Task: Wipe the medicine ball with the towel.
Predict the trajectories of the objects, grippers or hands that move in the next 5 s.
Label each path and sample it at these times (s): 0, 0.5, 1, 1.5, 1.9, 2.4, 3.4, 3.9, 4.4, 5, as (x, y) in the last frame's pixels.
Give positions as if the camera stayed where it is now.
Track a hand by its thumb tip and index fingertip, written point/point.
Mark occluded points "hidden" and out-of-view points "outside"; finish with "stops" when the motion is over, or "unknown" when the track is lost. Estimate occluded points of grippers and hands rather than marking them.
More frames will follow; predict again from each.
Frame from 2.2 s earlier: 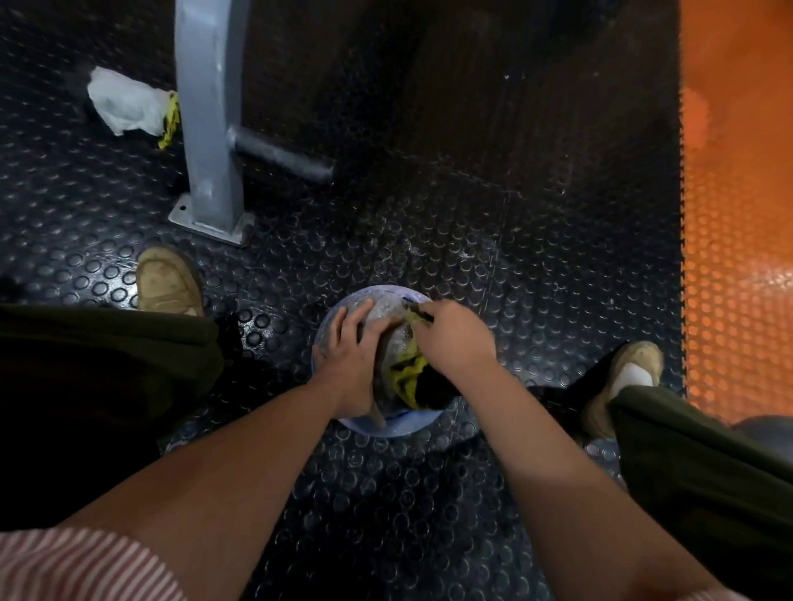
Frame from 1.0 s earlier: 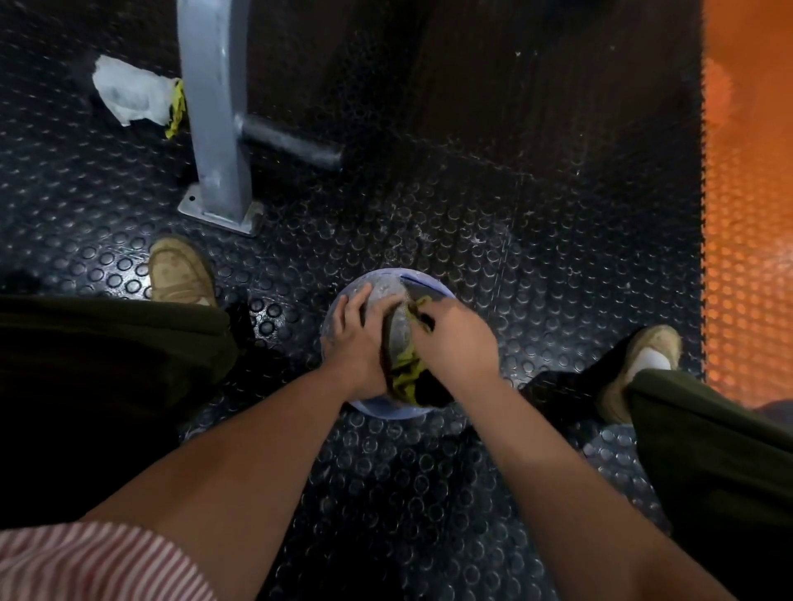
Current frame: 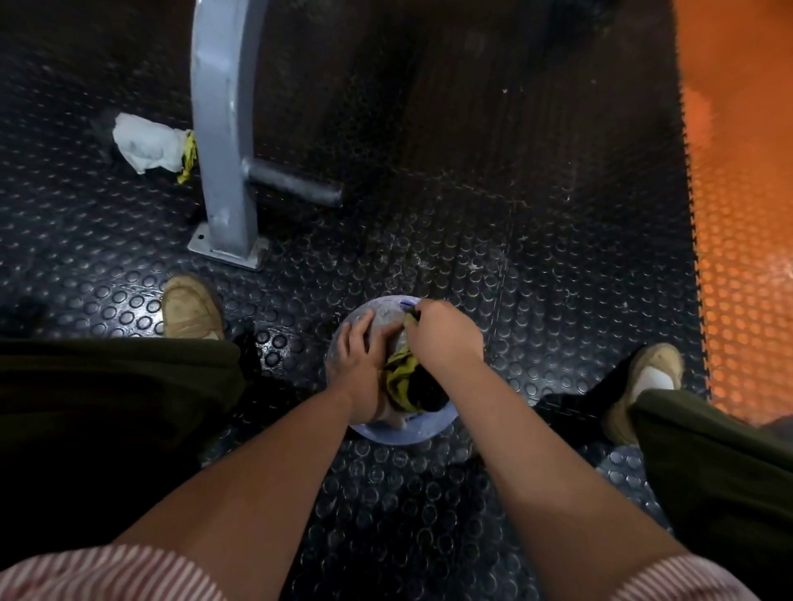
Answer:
gray and blue medicine ball: (399, 369) (399, 372) (398, 372) (399, 368) (400, 365) (401, 360) (400, 361) (403, 358) stops
black and yellow towel: (415, 372) (419, 377) (420, 390) (430, 407) (430, 417) (427, 407) (432, 395) (426, 402) (426, 416) (426, 431)
left hand: (407, 419)/(386, 318) (405, 419)/(387, 322) (398, 414)/(390, 322) (391, 399)/(400, 315) (387, 397)/(404, 310) (389, 381)/(403, 304) (388, 390)/(401, 301) (387, 388)/(399, 303) (386, 378)/(405, 295) (391, 385)/(402, 291)
right hand: (420, 316)/(417, 306) (421, 323)/(416, 313) (420, 339)/(415, 326) (426, 358)/(424, 344) (425, 380)/(420, 361) (432, 372)/(418, 349) (428, 346)/(422, 329) (418, 352)/(413, 337) (429, 372)/(420, 361) (422, 399)/(410, 385)

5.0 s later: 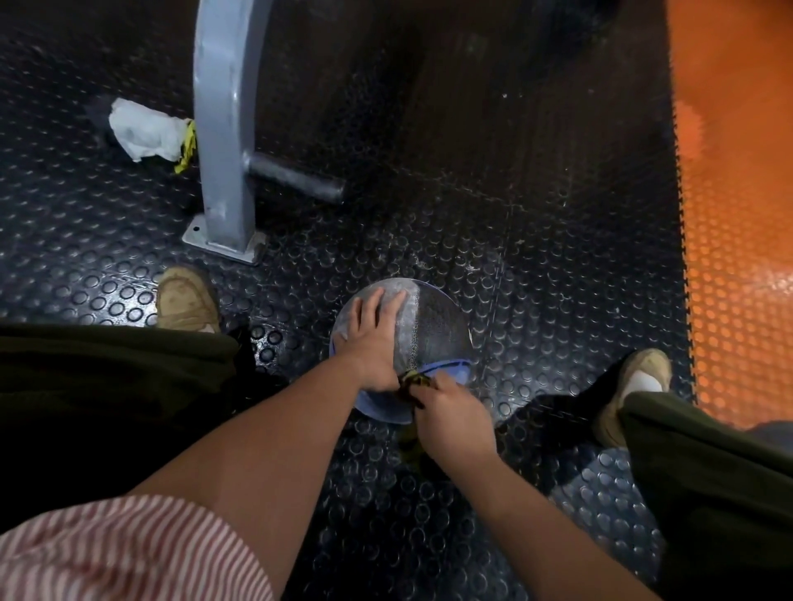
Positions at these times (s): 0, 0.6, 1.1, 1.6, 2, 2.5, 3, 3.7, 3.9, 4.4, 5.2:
gray and blue medicine ball: (401, 351) (402, 350) (400, 352) (403, 355) (400, 358) (396, 371) (396, 373) (399, 375) (403, 376) (413, 378) (410, 378)
black and yellow towel: (425, 430) (431, 422) (438, 404) (450, 371) (420, 389) (422, 380) (422, 376) (428, 403) (428, 368) (448, 380) (446, 377)
left hand: (390, 383)/(403, 290) (392, 392)/(402, 293) (396, 398)/(398, 298) (402, 403)/(399, 303) (400, 404)/(397, 306) (392, 434)/(383, 309) (403, 420)/(381, 312) (389, 408)/(390, 318) (419, 433)/(386, 324) (424, 434)/(418, 332) (423, 437)/(409, 327)
right hand: (422, 397)/(409, 384) (431, 389)/(415, 374) (437, 362)/(433, 346) (456, 324)/(449, 311) (429, 359)/(416, 336) (426, 345)/(426, 320) (417, 331)/(416, 322) (426, 353)/(423, 344) (422, 317)/(423, 319) (452, 332)/(450, 333) (437, 325)/(441, 324)

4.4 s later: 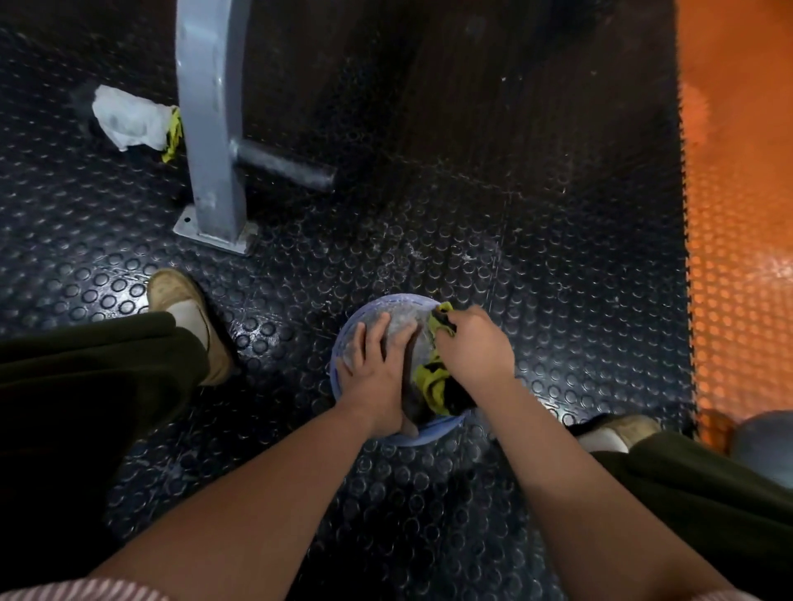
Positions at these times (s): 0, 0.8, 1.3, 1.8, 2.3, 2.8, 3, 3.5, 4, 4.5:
gray and blue medicine ball: (404, 369) (402, 369) (393, 377) (389, 377) (387, 370) (388, 369) (387, 369) (389, 368) (392, 360) (390, 359)
black and yellow towel: (440, 372) (437, 369) (419, 370) (406, 374) (408, 363) (418, 393) (410, 363) (426, 395) (419, 406) (415, 398)
left hand: (415, 425)/(409, 323) (414, 429)/(400, 318) (406, 441)/(376, 336) (406, 440)/(367, 332) (401, 426)/(366, 324) (393, 419)/(375, 319) (398, 427)/(373, 322) (394, 415)/(378, 319) (387, 388)/(379, 302) (382, 389)/(379, 302)
right hand: (443, 323)/(442, 323) (428, 316)/(433, 315) (409, 315)/(413, 312) (397, 317)/(402, 316) (402, 310)/(404, 313) (410, 342)/(412, 332) (397, 307)/(403, 307) (417, 340)/(412, 325) (415, 355)/(412, 342) (413, 353)/(414, 343)

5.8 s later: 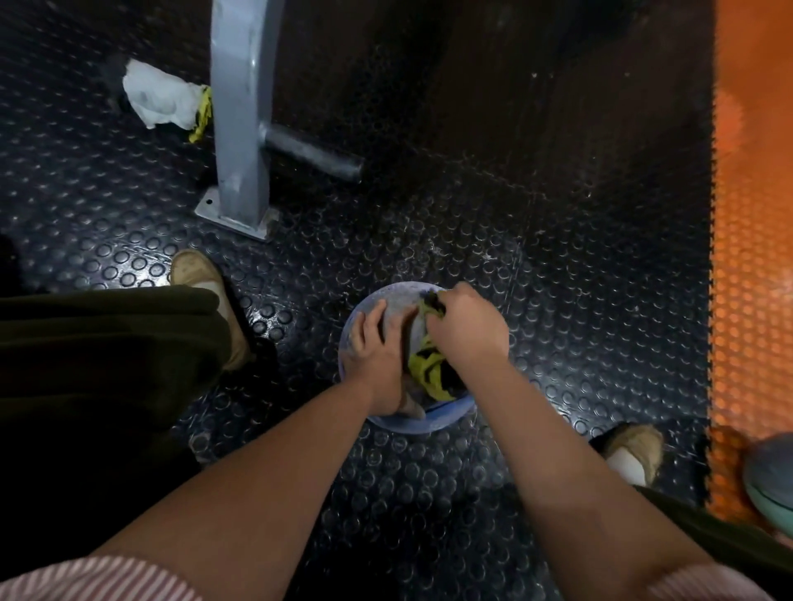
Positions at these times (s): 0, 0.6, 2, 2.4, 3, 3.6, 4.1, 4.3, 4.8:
gray and blue medicine ball: (413, 357) (414, 358) (411, 341) (411, 341) (412, 339) (411, 342) (411, 337) stops
black and yellow towel: (436, 361) (442, 364) (437, 342) (443, 360) (435, 354) (437, 389) (431, 384) (432, 353) (432, 345)
left hand: (427, 408)/(398, 305) (424, 409)/(409, 304) (422, 373)/(400, 274) (417, 366)/(404, 276) (423, 377)/(407, 277) (407, 372)/(412, 284) (407, 364)/(411, 277) stops
right hand: (432, 305)/(438, 305) (438, 307)/(441, 307) (439, 291)/(437, 287) (444, 322)/(438, 312) (442, 305)/(441, 302) (444, 349)/(440, 335) (435, 331)/(433, 317) (436, 305)/(434, 297) (437, 295)/(438, 294)

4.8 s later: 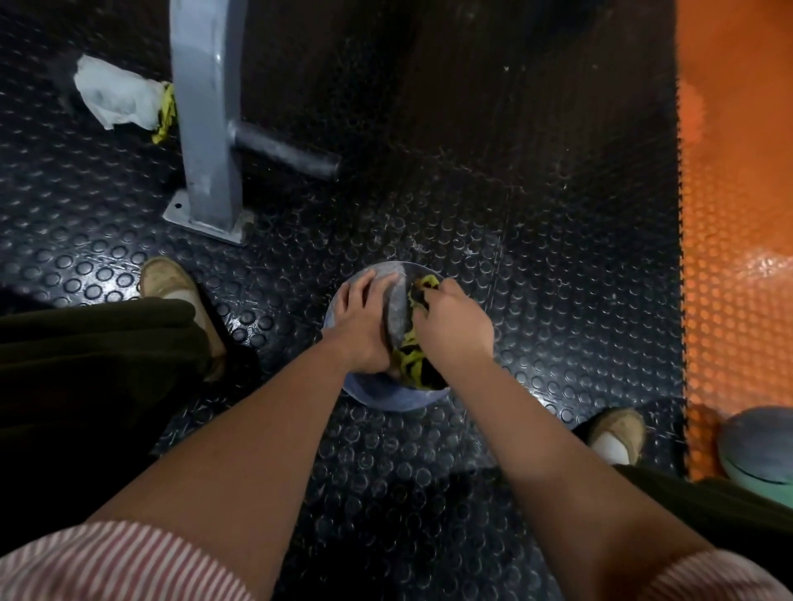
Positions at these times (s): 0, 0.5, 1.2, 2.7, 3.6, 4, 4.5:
gray and blue medicine ball: (398, 336) (401, 338) (398, 337) (409, 367) stops
black and yellow towel: (420, 346) (427, 358) (418, 360) (441, 360) (462, 387) (446, 352) (449, 353)
left hand: (401, 365)/(395, 274) (400, 368)/(399, 280) (406, 369)/(397, 276) (428, 419)/(402, 300) (428, 412)/(418, 299) (428, 410)/(410, 298) (434, 415)/(414, 306)
right hand: (423, 295)/(424, 293) (432, 308)/(430, 301) (422, 312)/(422, 287) (429, 305)/(433, 307) (455, 331)/(453, 342) (438, 303)/(435, 314) (437, 302)/(435, 312)

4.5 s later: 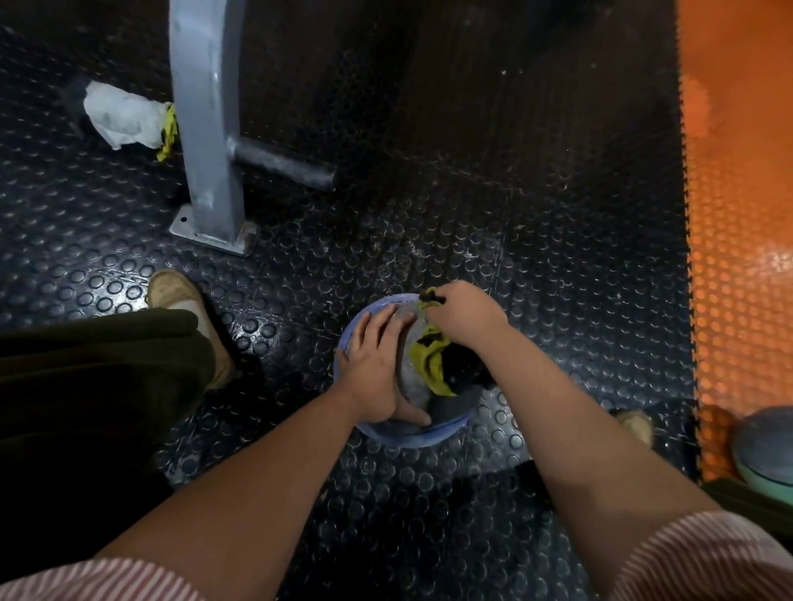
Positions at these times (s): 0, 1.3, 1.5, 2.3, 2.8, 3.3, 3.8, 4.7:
gray and blue medicine ball: (410, 371) (407, 368) (402, 367) (402, 366) (405, 364) (404, 361) (406, 359) (411, 352)
black and yellow towel: (445, 357) (437, 358) (432, 398) (426, 385) (434, 402) (435, 410) (430, 384) (449, 381)
left hand: (430, 419)/(410, 310) (425, 406)/(396, 306) (401, 399)/(394, 304) (406, 396)/(385, 305) (406, 385)/(388, 300) (408, 382)/(393, 296) (403, 368)/(394, 293) (419, 375)/(411, 286)
right hand: (431, 306)/(430, 316) (422, 305)/(421, 312) (427, 356)/(422, 340) (420, 331)/(422, 328) (428, 351)/(430, 344) (428, 357)/(423, 335) (428, 335)/(421, 323) (441, 325)/(439, 317)

